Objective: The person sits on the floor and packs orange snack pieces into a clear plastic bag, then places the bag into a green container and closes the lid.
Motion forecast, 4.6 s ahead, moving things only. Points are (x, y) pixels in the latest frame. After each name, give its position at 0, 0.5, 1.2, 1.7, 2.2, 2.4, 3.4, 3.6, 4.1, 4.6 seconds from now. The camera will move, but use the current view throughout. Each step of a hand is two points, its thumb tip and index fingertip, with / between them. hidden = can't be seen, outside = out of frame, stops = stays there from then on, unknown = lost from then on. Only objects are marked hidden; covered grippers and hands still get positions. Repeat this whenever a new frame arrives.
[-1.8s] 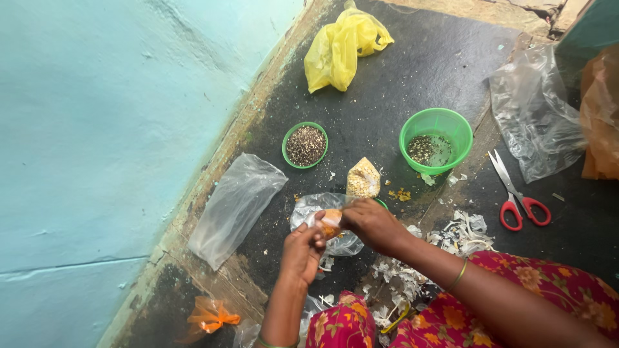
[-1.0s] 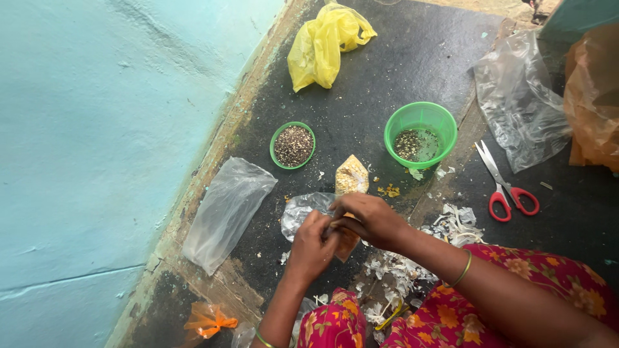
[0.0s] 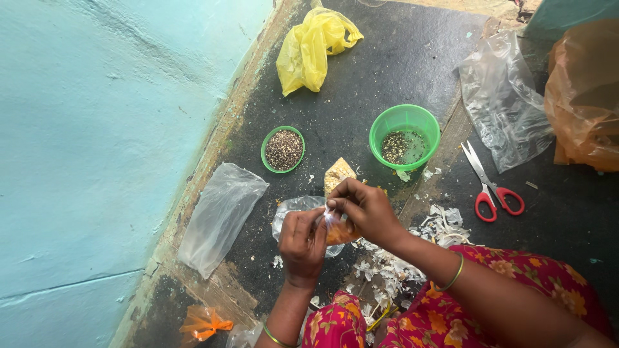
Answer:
small clear bag of orange snack pieces: (339, 232) (338, 220) (331, 222) (341, 232) (347, 219) (327, 207) (339, 249) (335, 246) (332, 239) (322, 251)
left hand: (325, 218)/(321, 209) (318, 218)/(316, 211) (308, 220)/(317, 231) (324, 225)/(320, 221) (332, 223)/(328, 229) (323, 229)/(328, 235) (326, 228)/(322, 219) (321, 228)/(320, 215) (322, 228)/(317, 218) (304, 235)/(304, 234)
right hand: (333, 201)/(332, 201) (327, 226)/(325, 201) (327, 229)/(323, 217) (335, 205)/(339, 204) (341, 196)/(347, 193) (333, 218)/(339, 215) (324, 232)/(324, 225) (326, 232)/(325, 224) (327, 216)/(329, 212) (321, 250)/(312, 215)

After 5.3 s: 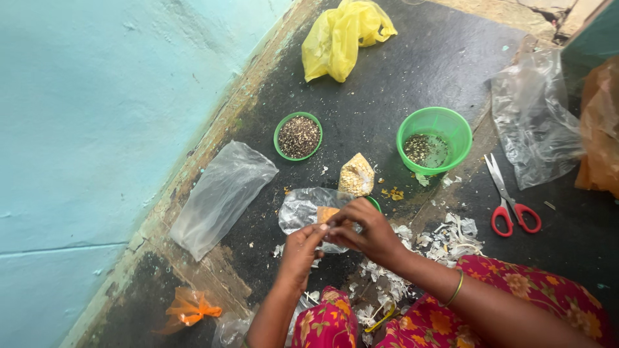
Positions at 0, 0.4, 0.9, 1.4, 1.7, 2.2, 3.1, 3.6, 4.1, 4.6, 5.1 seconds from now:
small clear bag of orange snack pieces: (328, 217) (345, 219) (333, 199) stops
round green lid: (298, 136) (298, 136) (298, 136) (293, 128) (294, 133) (305, 134) (439, 110) (430, 111) (419, 104) stops
left hand: (324, 228)/(330, 233) (324, 223)/(321, 216) (282, 198)/(284, 196) (281, 148)/(279, 151) (282, 156)/(280, 152) (285, 158)/(283, 151) (399, 116)/(397, 113) (387, 106)/(399, 109) (377, 107)/(382, 106) (379, 111)/(381, 108) (378, 109)/(388, 101)
right hand: (332, 233)/(334, 223) (348, 207)/(353, 205) (361, 186)/(358, 175) (373, 176)/(371, 164) (372, 175)/(368, 166) (460, 126)/(478, 108) (488, 82)/(461, 88) (485, 92)/(455, 89) (477, 92)/(449, 81) (482, 91)/(445, 83) (481, 92)/(443, 85)

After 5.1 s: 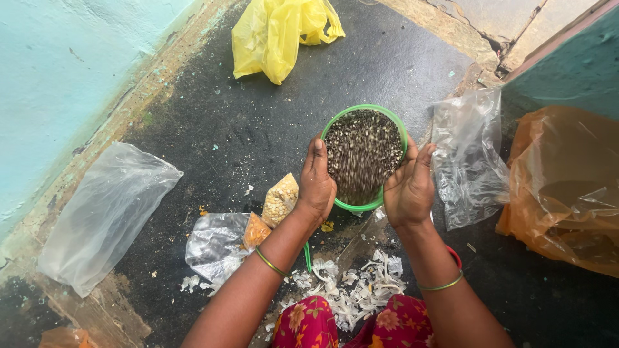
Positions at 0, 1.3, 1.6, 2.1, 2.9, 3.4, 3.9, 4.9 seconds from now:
round green lid: (365, 145) (367, 145) (364, 153) (356, 170) (275, 143) (230, 164) (263, 199) (187, 243)
small green spoon: (308, 256) (308, 256) (308, 256) (308, 256) (308, 256) (308, 256) (308, 256) (366, 186)
left hand: (318, 141)/(332, 129) (332, 153)/(338, 139) (336, 159)/(340, 147) (338, 170)/(335, 171) (260, 169)/(261, 146) (222, 184)/(216, 166) (237, 207)/(233, 187) (167, 257)/(162, 238)
right hand: (435, 146)/(394, 124) (443, 151)/(392, 130) (439, 152)/(387, 131) (436, 153)/(375, 132) (437, 162)/(391, 139) (346, 204)/(331, 192) (281, 247)/(270, 226) (368, 177)/(376, 174)

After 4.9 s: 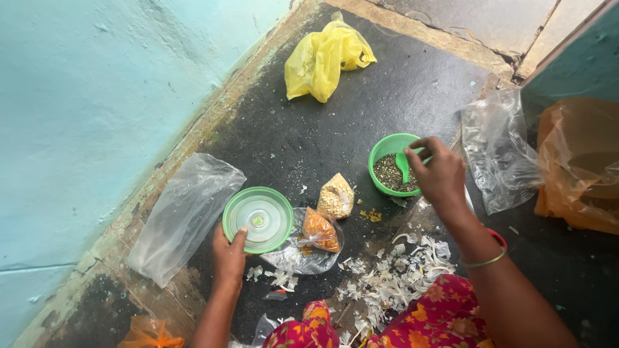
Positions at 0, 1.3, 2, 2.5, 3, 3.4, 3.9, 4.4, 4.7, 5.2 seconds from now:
small clear bag of orange snack pieces: (319, 231) (319, 231) (318, 209) (404, 170) (390, 174) (398, 172) stops
round green lid: (258, 219) (271, 214) (267, 215) (274, 214) (276, 216) (311, 217) (325, 189) (308, 213) (315, 205) (338, 213)
small clear bag of yellow lentils: (336, 197) (390, 162) (395, 155) stops
small green spoon: (403, 164) hidden (417, 178) hidden hidden hidden hidden hidden hidden hidden
left hand: (244, 229)/(238, 216) (259, 222)/(251, 210) (255, 224)/(245, 212) (263, 223)/(253, 210) (265, 226)/(254, 213) (295, 218)/(287, 197) (282, 226)/(262, 201) (284, 211)/(295, 204) (312, 220)/(305, 212) (345, 239)/(337, 228)
right hand: (406, 152)/(412, 151) (401, 159)/(405, 153) (321, 233)/(318, 219) (420, 155)/(413, 147) (400, 185)/(395, 184) (332, 217)/(322, 195) (347, 191)/(337, 181) (324, 222)/(318, 204) (324, 241)/(318, 198) (345, 209)/(332, 175)

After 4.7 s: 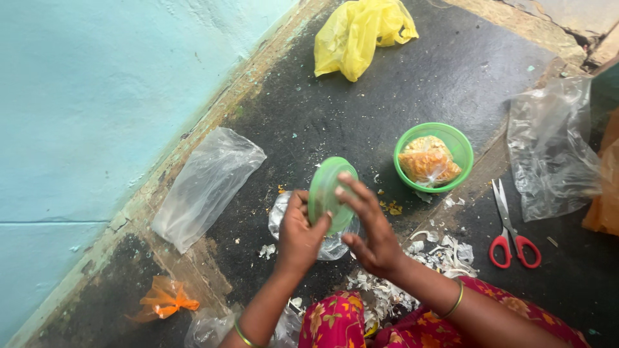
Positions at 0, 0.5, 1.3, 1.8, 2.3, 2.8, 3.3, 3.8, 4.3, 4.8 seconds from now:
round green lid: (332, 196) (355, 206) (354, 204) (357, 207) (349, 206) stops
left hand: (327, 210)/(321, 201) (361, 234)/(354, 221) (353, 236)/(348, 219) (354, 239)/(354, 223) (353, 219)/(352, 209) (349, 227)/(349, 219) (356, 226)/(353, 210) (355, 227)/(355, 223) (353, 226)/(355, 213) (354, 227)/(354, 214)
right hand: (336, 237)/(335, 190) (363, 203)/(355, 164) (367, 200)/(364, 167) (381, 178)/(362, 171) (353, 216)/(357, 180) (349, 224)/(357, 167) (343, 233)/(353, 171) (354, 215)/(357, 171) (347, 233)/(347, 177) (358, 199)/(355, 172)

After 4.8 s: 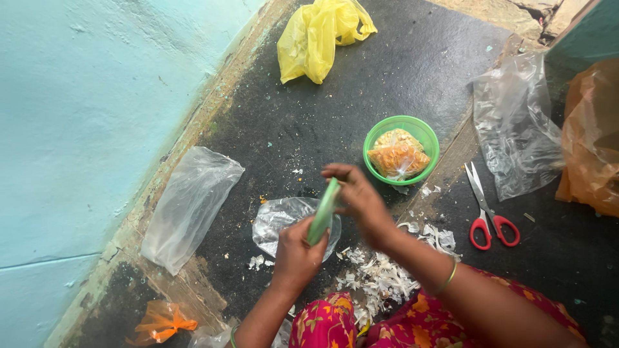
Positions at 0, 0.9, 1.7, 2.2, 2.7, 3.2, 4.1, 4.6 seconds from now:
round green lid: (323, 211) (337, 176) (395, 148) (397, 147) (396, 143) (366, 153) (303, 199) (295, 214)
green plastic container: (400, 150) (400, 150) (400, 150) (400, 150) (400, 150) (355, 163) (243, 250) (233, 281)
left hand: (330, 228)/(329, 215) (339, 213)/(339, 193) (333, 202)/(327, 185) (331, 206)/(326, 187) (327, 210)/(323, 192) (323, 205)/(310, 182) (274, 234)/(262, 191) (236, 228)/(252, 189)
right hand: (330, 200)/(326, 173) (321, 222)/(334, 144) (381, 189)/(377, 126) (380, 188)/(377, 128) (408, 133)/(444, 105) (382, 148)/(392, 140) (312, 210)/(306, 185) (308, 224)/(305, 199)

